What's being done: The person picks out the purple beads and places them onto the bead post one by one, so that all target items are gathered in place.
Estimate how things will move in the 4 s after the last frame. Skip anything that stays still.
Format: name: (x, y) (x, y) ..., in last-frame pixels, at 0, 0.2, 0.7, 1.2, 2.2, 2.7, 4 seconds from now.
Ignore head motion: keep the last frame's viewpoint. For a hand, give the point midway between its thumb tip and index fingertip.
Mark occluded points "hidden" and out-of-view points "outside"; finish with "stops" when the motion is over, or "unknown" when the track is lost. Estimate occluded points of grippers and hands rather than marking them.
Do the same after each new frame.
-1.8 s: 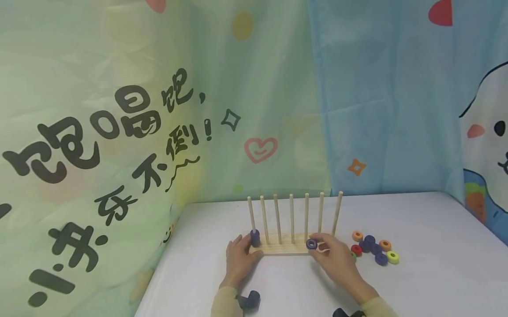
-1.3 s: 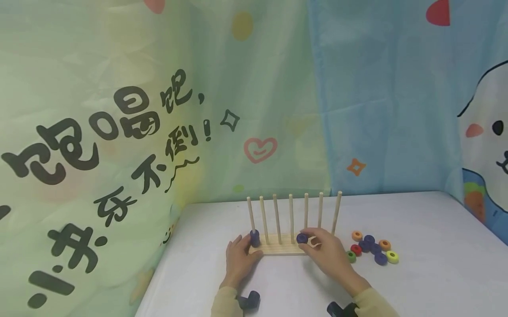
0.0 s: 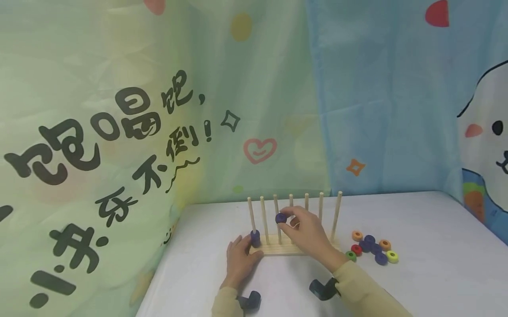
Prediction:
purple bead: (281, 218) (275, 218) (271, 210) (263, 205) (252, 196) (249, 196) (254, 231)
right hand: (285, 217) (280, 216) (275, 208) (267, 204) (257, 194) (255, 195) (258, 203)

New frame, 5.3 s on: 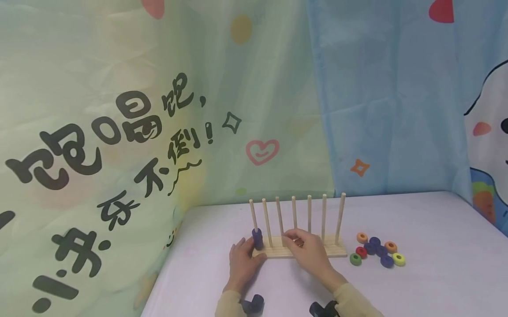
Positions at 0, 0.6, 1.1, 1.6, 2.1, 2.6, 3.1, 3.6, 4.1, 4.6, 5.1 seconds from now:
purple bead: (387, 262) (387, 262) (387, 262) (387, 262) (387, 262) (387, 262) (387, 262) (388, 260) (379, 265) (375, 265) (375, 266)
right hand: (288, 235) (302, 242) (318, 250) (335, 255) (349, 254) (376, 251) (394, 253) (392, 256) (384, 259) (378, 261) (376, 261)

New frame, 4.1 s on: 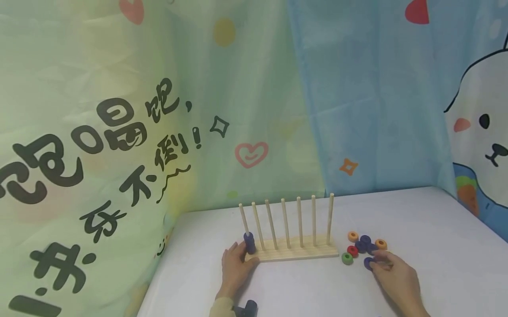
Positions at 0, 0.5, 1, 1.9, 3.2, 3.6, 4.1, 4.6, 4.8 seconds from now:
purple bead: (369, 262) (366, 263) (365, 264) (355, 259) (329, 264) (318, 268) (310, 272) (301, 268) (297, 266)
right hand: (375, 256) (369, 259) (367, 259) (356, 255) (332, 260) (322, 263) (314, 267) (305, 264) (302, 262)

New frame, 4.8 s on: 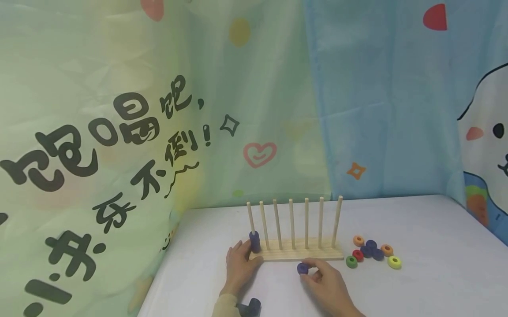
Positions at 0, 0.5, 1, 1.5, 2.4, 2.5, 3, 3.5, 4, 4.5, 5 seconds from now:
purple bead: (302, 269) (294, 256) (285, 245) (276, 234) (274, 222) (274, 220) (273, 213) (269, 209) (263, 206) (260, 201) (257, 197)
right hand: (306, 265) (298, 254) (291, 243) (282, 232) (279, 220) (279, 219) (278, 212) (273, 209) (268, 205) (266, 201) (263, 196)

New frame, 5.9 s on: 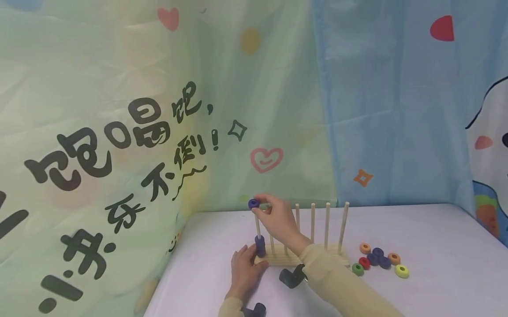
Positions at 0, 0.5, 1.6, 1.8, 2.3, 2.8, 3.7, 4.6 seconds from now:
purple bead: (254, 203) (255, 206) (259, 234) stops
right hand: (259, 202) (261, 205) (264, 206) (266, 206) (272, 218) (281, 230) (300, 249) (329, 254)

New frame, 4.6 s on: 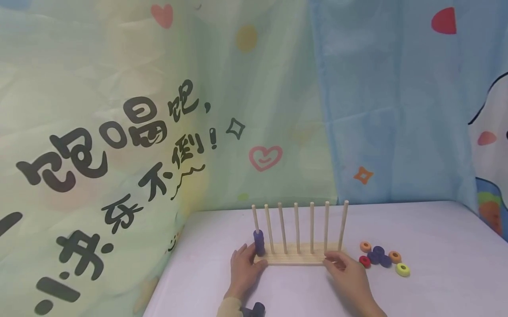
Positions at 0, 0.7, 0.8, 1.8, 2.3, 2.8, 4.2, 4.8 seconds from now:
right hand: (329, 253) (357, 254) (362, 253) (386, 255) (390, 256) (388, 257) (387, 262) (386, 255)

